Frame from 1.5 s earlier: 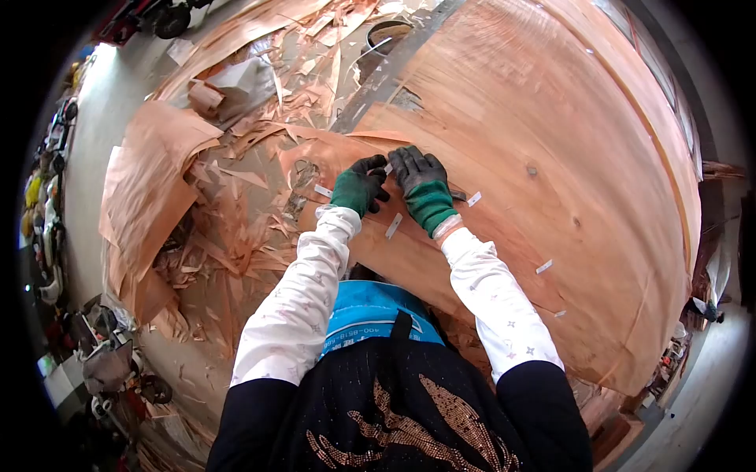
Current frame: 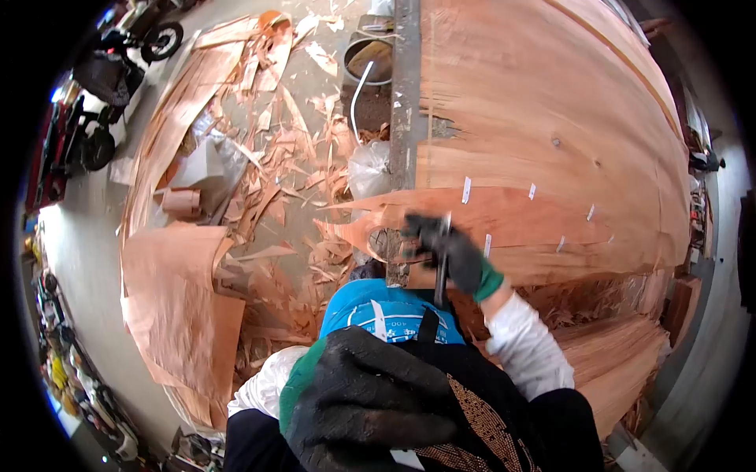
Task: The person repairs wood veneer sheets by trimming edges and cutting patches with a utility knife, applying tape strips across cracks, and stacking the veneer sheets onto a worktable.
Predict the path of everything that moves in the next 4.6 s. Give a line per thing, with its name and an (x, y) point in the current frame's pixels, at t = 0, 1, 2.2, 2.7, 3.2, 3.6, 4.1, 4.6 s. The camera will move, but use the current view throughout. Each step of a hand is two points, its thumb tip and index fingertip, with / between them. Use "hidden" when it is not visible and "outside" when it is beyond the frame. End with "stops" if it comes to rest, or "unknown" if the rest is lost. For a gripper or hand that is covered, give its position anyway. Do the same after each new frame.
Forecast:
utility knife: (443, 260) (389, 297) (371, 63) (379, 135) (372, 167) (414, 301) (429, 298) (430, 315)
long thin tan tape strip: hidden hidden (345, 41) (368, 109) (363, 142) (417, 215) (422, 219) (423, 224)
left hand: (414, 454)/(464, 418) (398, 35)/(390, 38) (342, 2)/outside (335, 68)/(364, 58) (356, 94)/(354, 104) (430, 130)/(417, 129) (440, 151)/(425, 144) (434, 151)/(420, 143)
right hand: (427, 237)/(410, 219) (407, 267)/(408, 259) (365, 56)/(371, 65) (375, 122)/(382, 134) (365, 153)/(368, 166) (412, 289)/(415, 300) (423, 287)/(424, 299) (428, 294)/(425, 309)

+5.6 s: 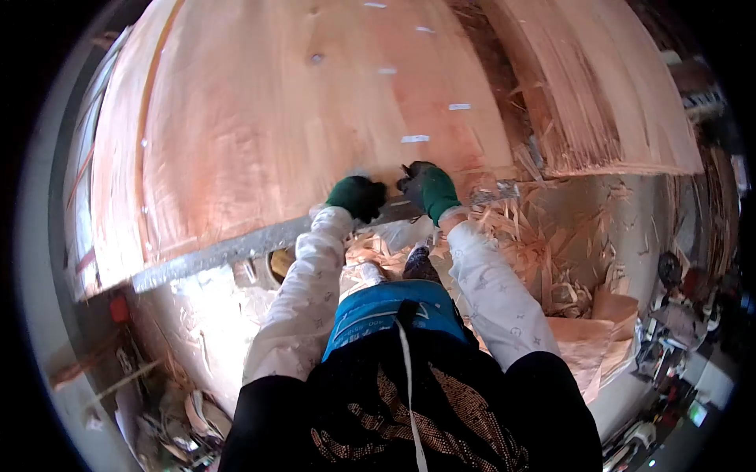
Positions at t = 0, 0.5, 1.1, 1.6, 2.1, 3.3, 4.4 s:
utility knife: (408, 171) (407, 170) (284, 244) (465, 210) (599, 193) hidden (546, 128)
long thin tan tape strip: (408, 178) (391, 184) stops
left hand: (384, 185)/(379, 203) (306, 258)/(306, 249) (253, 267)/(258, 265) (498, 162)/(483, 132) (522, 150)/(510, 122) (424, 197)/(406, 220) (485, 274)/(466, 292)
right hand: (402, 179)/(409, 176) (399, 183)/(409, 176) (294, 257)/(282, 239) (542, 249)/(534, 242) (593, 169)/(587, 157) (465, 189)/(439, 185) (551, 130)/(530, 124)

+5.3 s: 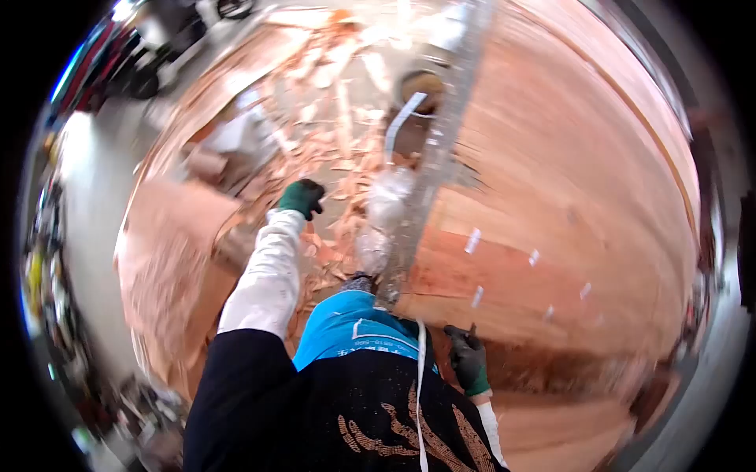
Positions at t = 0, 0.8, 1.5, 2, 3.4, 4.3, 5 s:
utility knife: (471, 334) (402, 265) (223, 173) (185, 153) hidden hidden (593, 261)
curled rectangular veneer piece: (207, 162) (207, 162) (207, 162) (204, 165) (138, 92) (504, 219) (501, 255)
left hand: (326, 194)/(322, 194) (277, 355)/(279, 357) (189, 309)/(193, 309) (209, 317)/(214, 320) (170, 281)/(178, 277) (408, 255)/(422, 252) (435, 302)/(421, 309)
right hand: (456, 338)/(449, 331) (390, 279)/(392, 275) (286, 210)/(292, 213) (188, 151)/(188, 152) (109, 131)/(102, 127) (572, 291)/(570, 273) (588, 266)/(603, 253)

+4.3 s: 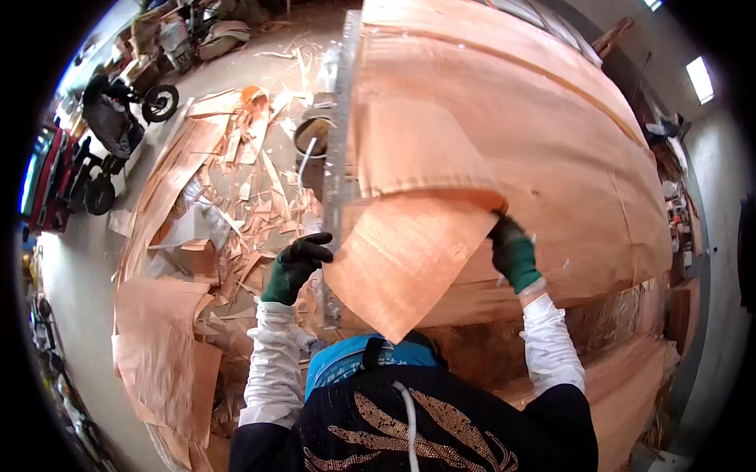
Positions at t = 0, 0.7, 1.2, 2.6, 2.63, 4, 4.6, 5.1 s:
utility knife: hidden (513, 207) (565, 220) hidden hidden (384, 153) (353, 162) (431, 196)
curled rectangular veneer piece: (419, 212) (444, 242) (454, 232) (425, 239) (422, 239) (382, 249) stops
left hand: (312, 262)/(321, 254) (361, 299)/(359, 313) (348, 263)/(341, 258) (383, 260)/(374, 249) (384, 263)/(379, 260) (370, 205)/(360, 174) (371, 205)/(360, 169) (366, 201)/(362, 173)
right hand: (495, 240)/(483, 225) (509, 214)/(521, 196) (553, 228)/(552, 215) (512, 190)/(505, 181) (510, 182)/(505, 173) (385, 164)/(385, 151) (362, 169)/(356, 162) (438, 203)/(425, 192)

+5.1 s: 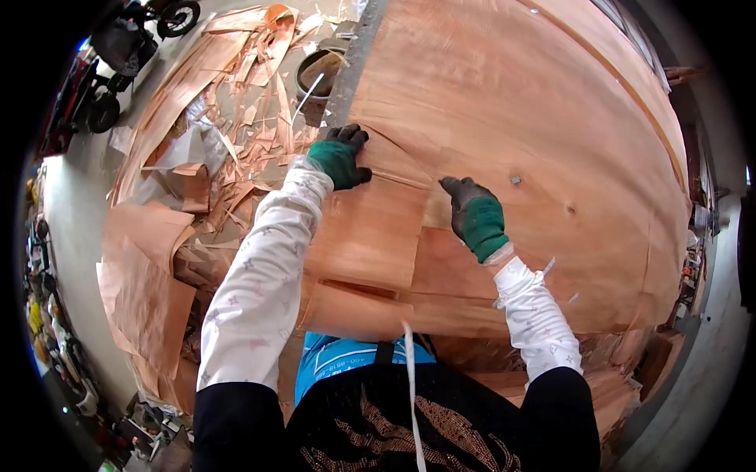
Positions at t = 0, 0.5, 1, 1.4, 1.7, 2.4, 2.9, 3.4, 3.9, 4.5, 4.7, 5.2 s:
utility knife: (448, 185) (340, 181) (408, 182) (451, 154) (440, 160) (419, 172) (406, 179) (408, 177) (396, 157) (377, 143) (382, 164) (393, 213)
curled rectangular veneer piece: (370, 236) (359, 250) (367, 242) (368, 243) (358, 288) stops
short white tape piece: hidden hidden hidden hidden hidden hidden hidden (352, 133) (358, 136) (370, 125) stops
left hand: (362, 171)/(365, 133) (341, 164)/(364, 137) (344, 170)/(366, 134) (345, 172)/(366, 135) (346, 172)/(366, 133) (348, 169)/(366, 133) (326, 411)/(366, 381) (351, 142)/(357, 133) (351, 143)/(348, 136) (331, 198)/(334, 189) (332, 203)/(334, 192) (308, 179)/(313, 175)
right hand: (454, 198)/(442, 179) (356, 189)/(343, 182) (419, 184)/(408, 186) (453, 175)/(444, 160) (410, 248)/(405, 236) (410, 156)/(396, 139) (376, 171)/(382, 157) (391, 169)/(381, 147) (377, 155)/(366, 128) (383, 156)/(369, 145) (354, 202)/(344, 185) (357, 207)/(349, 190)

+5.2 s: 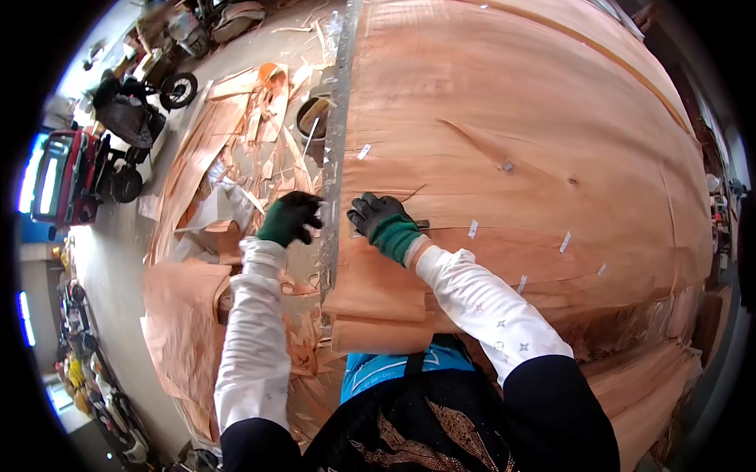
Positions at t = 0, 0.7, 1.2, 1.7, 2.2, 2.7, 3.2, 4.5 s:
utility knife: (399, 222) (448, 221) (451, 212) (430, 321) (420, 237) (508, 244) (505, 142) (555, 175)
curled rectangular veneer piece: (380, 304) (380, 304) (380, 304) (380, 301) (375, 226) (432, 220) stops
pointed veneer offcut: (475, 142) (475, 142) (475, 142) (475, 142) (475, 142) (475, 142) (475, 140) (552, 158)
short white tape piece: hidden (426, 177) (427, 177) (416, 190) (416, 190) hidden hidden hidden
short white tape piece: hidden hidden (346, 277) (338, 341) outside hidden hidden hidden
left hand: (316, 203)/(321, 201) (411, 199)/(408, 190) (323, 290)/(328, 275) (320, 367)/(322, 349) outside outside (629, 429)/(640, 398) (530, 196)/(527, 199)
right hand: (367, 223)/(357, 210) (423, 205)/(422, 186) (428, 209)/(421, 186) (410, 325)/(398, 301) (396, 266)/(409, 245) (509, 261)/(503, 242) (506, 152)/(508, 140) (548, 186)/(544, 183)

